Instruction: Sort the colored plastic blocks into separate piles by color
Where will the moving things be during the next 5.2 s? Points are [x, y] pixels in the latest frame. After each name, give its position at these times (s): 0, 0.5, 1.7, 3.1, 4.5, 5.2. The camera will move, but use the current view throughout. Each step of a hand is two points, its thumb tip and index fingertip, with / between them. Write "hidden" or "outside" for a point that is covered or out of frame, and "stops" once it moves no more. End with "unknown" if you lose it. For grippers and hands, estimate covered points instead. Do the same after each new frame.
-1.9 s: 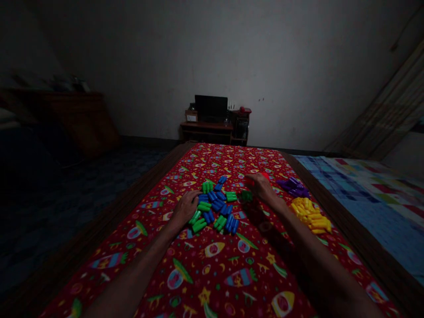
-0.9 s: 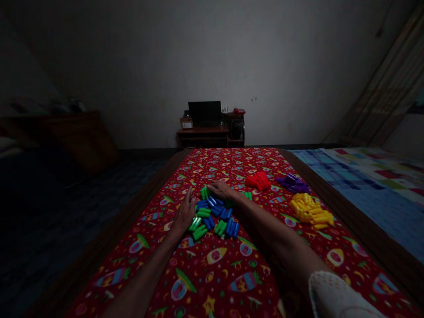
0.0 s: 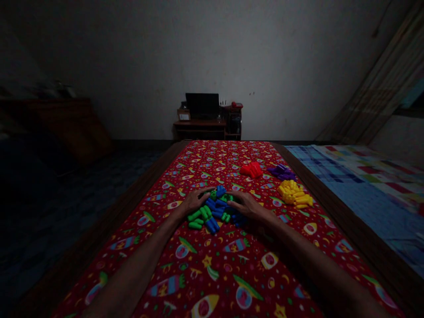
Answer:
green plastic block: [228, 198] [235, 194] [256, 187] [256, 187] [256, 187] hidden
green plastic block: [213, 194] [217, 202] [217, 202] [217, 202] [217, 202] [243, 185]
green plastic block: [240, 184] [240, 184] hidden [255, 187] [257, 189] hidden
left hand: [211, 194]/[216, 189] [213, 195]/[218, 194] [212, 196]/[217, 195] [201, 207]/[204, 203] [219, 203]/[221, 198] [221, 217]/[222, 211]
right hand: [228, 203]/[223, 194] [237, 197]/[233, 192] [232, 204]/[229, 204] [253, 185]/[251, 183] [258, 181]/[259, 189] [240, 191]/[235, 185]

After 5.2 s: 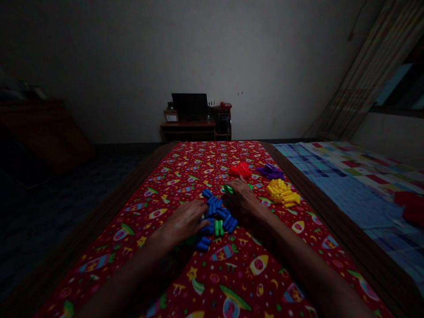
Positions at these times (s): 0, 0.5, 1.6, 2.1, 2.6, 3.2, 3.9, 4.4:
green plastic block: [219, 228] [223, 215] [234, 189] hidden hidden hidden hidden hidden
green plastic block: [189, 235] [189, 235] [189, 235] [185, 239] [201, 214] [201, 203] [242, 190] hidden
left hand: [208, 224]/[209, 216] [219, 218]/[219, 217] [189, 220]/[196, 220] [186, 252]/[192, 228] [205, 210]/[206, 202] [207, 213]/[208, 210] [202, 216]/[203, 218] [201, 218]/[201, 212]
right hand: [229, 194]/[224, 188] [236, 184]/[233, 182] [238, 189]/[237, 193] [199, 253]/[192, 249] [215, 208]/[213, 201] [209, 210]/[205, 203] [239, 186]/[238, 186] [228, 198]/[222, 198]

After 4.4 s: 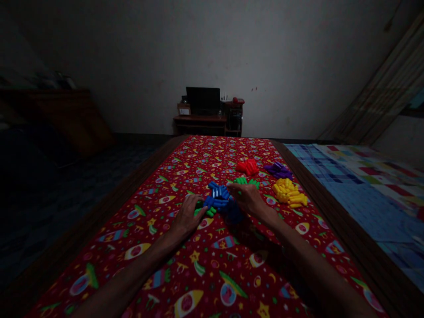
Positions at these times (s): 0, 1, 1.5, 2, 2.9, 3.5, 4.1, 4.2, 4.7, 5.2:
green plastic block: [210, 212] [212, 210] [247, 183] hidden hidden hidden hidden hidden hidden hidden
green plastic block: hidden hidden [198, 213] [201, 217] [205, 212] [219, 206] [247, 183] hidden hidden hidden
blue plastic block: hidden hidden hidden hidden hidden hidden hidden hidden [223, 212] [205, 239]
left hand: [206, 208]/[206, 202] [206, 218]/[207, 209] [203, 216]/[204, 210] [203, 221]/[207, 214] [203, 208]/[213, 207] [212, 213]/[212, 203] [203, 206]/[208, 202] [201, 201]/[206, 194] [230, 196]/[233, 195] [211, 210]/[216, 212]
right hand: [232, 192]/[227, 191] [213, 214]/[207, 205] [243, 182]/[242, 179] [210, 222]/[202, 213] [259, 196]/[251, 189] [222, 208]/[226, 211] [248, 180]/[247, 176] [241, 183]/[240, 184] [238, 229]/[230, 215] [225, 246]/[216, 231]

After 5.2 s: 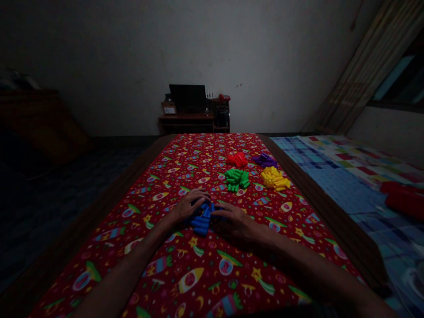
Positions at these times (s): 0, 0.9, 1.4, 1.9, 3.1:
blue plastic block: [216, 212] [263, 203] stops
blue plastic block: hidden [213, 211] [235, 207] [257, 203] [257, 203]
blue plastic block: hidden [207, 212] [207, 212] [211, 216] [251, 204]
left hand: [205, 200]/[210, 203] [198, 193]/[204, 191] [199, 193]/[204, 193] [199, 192]/[204, 193] [194, 193]/[202, 187]
right hand: [220, 229]/[210, 217] [219, 223]/[210, 211] [250, 208]/[245, 201] [218, 223]/[207, 214] [209, 211]/[201, 202]

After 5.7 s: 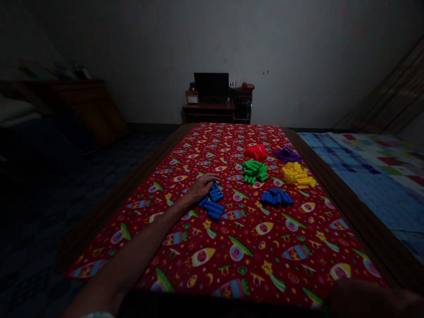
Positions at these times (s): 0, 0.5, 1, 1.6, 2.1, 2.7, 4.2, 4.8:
blue plastic block: [216, 194] [216, 194] [216, 194] [216, 194] [215, 194] [285, 202] hidden hidden
blue plastic block: [215, 211] [215, 211] [215, 211] [215, 211] [215, 211] [215, 211] [221, 210] [226, 208]
left hand: [213, 182]/[220, 182] [213, 182]/[220, 182] [213, 182]/[220, 182] [213, 181]/[220, 181] [211, 182]/[219, 180] [214, 185]/[217, 179] [214, 204]/[217, 199] [220, 207]/[226, 198]

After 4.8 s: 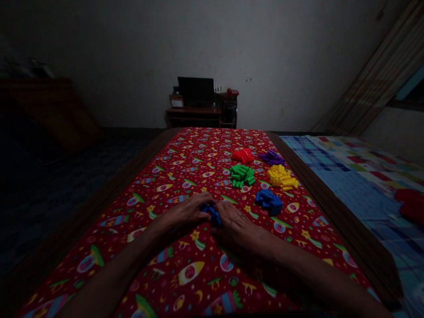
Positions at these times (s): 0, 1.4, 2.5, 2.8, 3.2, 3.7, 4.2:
blue plastic block: [215, 216] [264, 201] stops
left hand: [208, 216]/[214, 206] [221, 203]/[225, 205] [222, 204]/[225, 202] [221, 205]/[225, 204] [219, 203]/[224, 203] [160, 180]/[165, 176] [162, 181]/[166, 181]
right hand: [219, 233]/[213, 208] [269, 199]/[263, 191] [280, 194]/[275, 189] [278, 196]/[272, 194] [290, 192]/[284, 190] [305, 191]/[301, 191] [309, 184]/[307, 185]

